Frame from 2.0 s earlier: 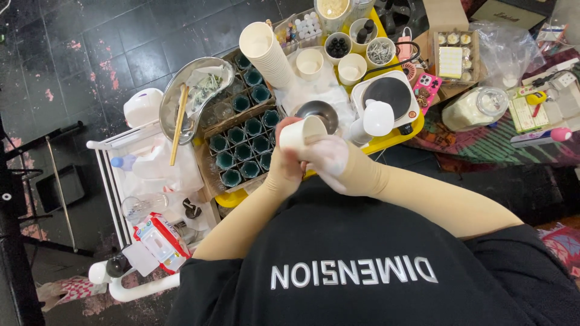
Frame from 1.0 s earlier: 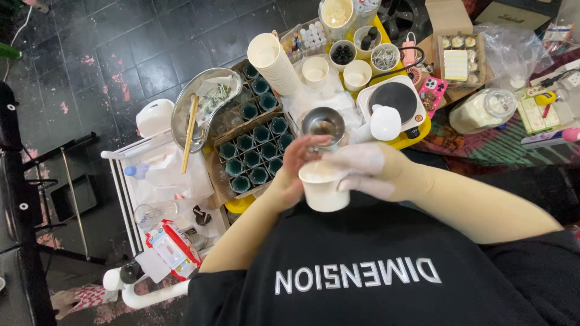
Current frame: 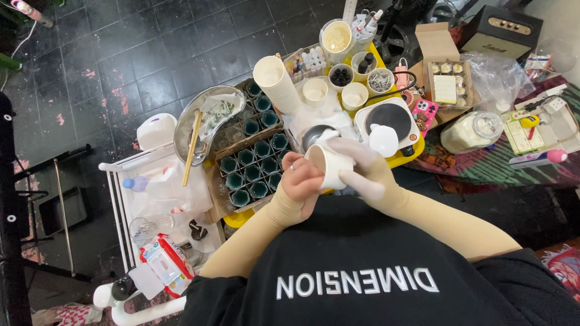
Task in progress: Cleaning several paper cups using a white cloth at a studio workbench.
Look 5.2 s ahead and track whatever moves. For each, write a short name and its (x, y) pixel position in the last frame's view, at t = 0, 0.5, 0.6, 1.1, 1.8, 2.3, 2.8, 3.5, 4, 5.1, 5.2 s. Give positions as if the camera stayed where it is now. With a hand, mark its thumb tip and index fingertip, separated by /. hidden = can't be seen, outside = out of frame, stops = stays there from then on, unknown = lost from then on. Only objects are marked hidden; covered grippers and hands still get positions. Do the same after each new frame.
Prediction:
white paper cup: (328, 167) (317, 171) (320, 166) (324, 163) (261, 66) (261, 73) stops
white paper cup: (314, 91) (314, 91) (314, 91) (314, 91) (314, 91) (314, 91) (323, 103) (337, 124) (353, 110) (329, 118) (319, 131)
white cloth: (333, 141) (336, 167) (341, 164) (345, 162) (378, 181) (420, 178) (438, 195) (394, 186) (388, 184) (393, 149) (404, 149)
left hand: (319, 185)/(324, 183) (329, 202)/(325, 180) (327, 193)/(325, 173) (320, 184)/(322, 180) (268, 80)/(266, 70) (323, 104)/(318, 85) (328, 107)/(326, 103) (346, 134)/(331, 108) (354, 128)/(365, 108) (337, 133)/(315, 91) (333, 152)/(298, 104)
right hand: (342, 178)/(328, 154) (325, 183)/(309, 152) (325, 189)/(317, 145) (334, 184)/(319, 142) (393, 189)/(381, 168) (437, 183)/(433, 163) (452, 185)/(440, 172) (354, 181)/(359, 121) (353, 164)/(350, 138) (378, 172)/(389, 104) (395, 164)/(405, 107)

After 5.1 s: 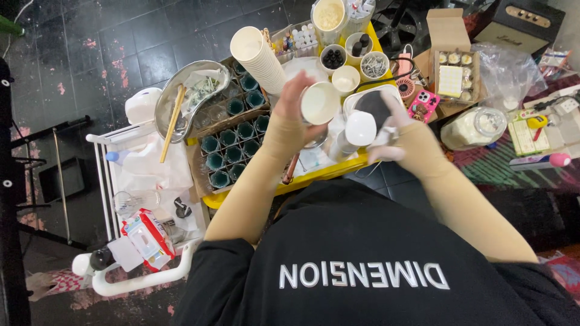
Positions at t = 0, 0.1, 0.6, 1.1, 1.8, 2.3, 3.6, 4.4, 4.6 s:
white paper cup: (320, 103) (308, 116) (285, 179) (249, 175) (253, 169) (243, 167) (255, 174) (246, 181) (261, 189)
white cloth: (385, 140) (396, 141) (309, 163) (291, 174) (266, 174) (254, 175) (274, 181) (274, 172) (280, 170)
left hand: (328, 120)/(303, 73) (322, 140)/(285, 86) (285, 184)/(294, 157) (255, 188)/(251, 154) (234, 142)/(260, 151) (220, 143)/(249, 147) (242, 156)/(269, 160) (257, 184)/(264, 162) (257, 209)/(243, 178)
right hand: (367, 163)/(385, 92) (385, 156)/(401, 97) (320, 188)/(316, 185) (281, 193)/(266, 182) (258, 206)/(248, 188) (248, 209)/(235, 178) (260, 200)/(262, 191) (266, 192)/(260, 185) (274, 181)/(265, 164)

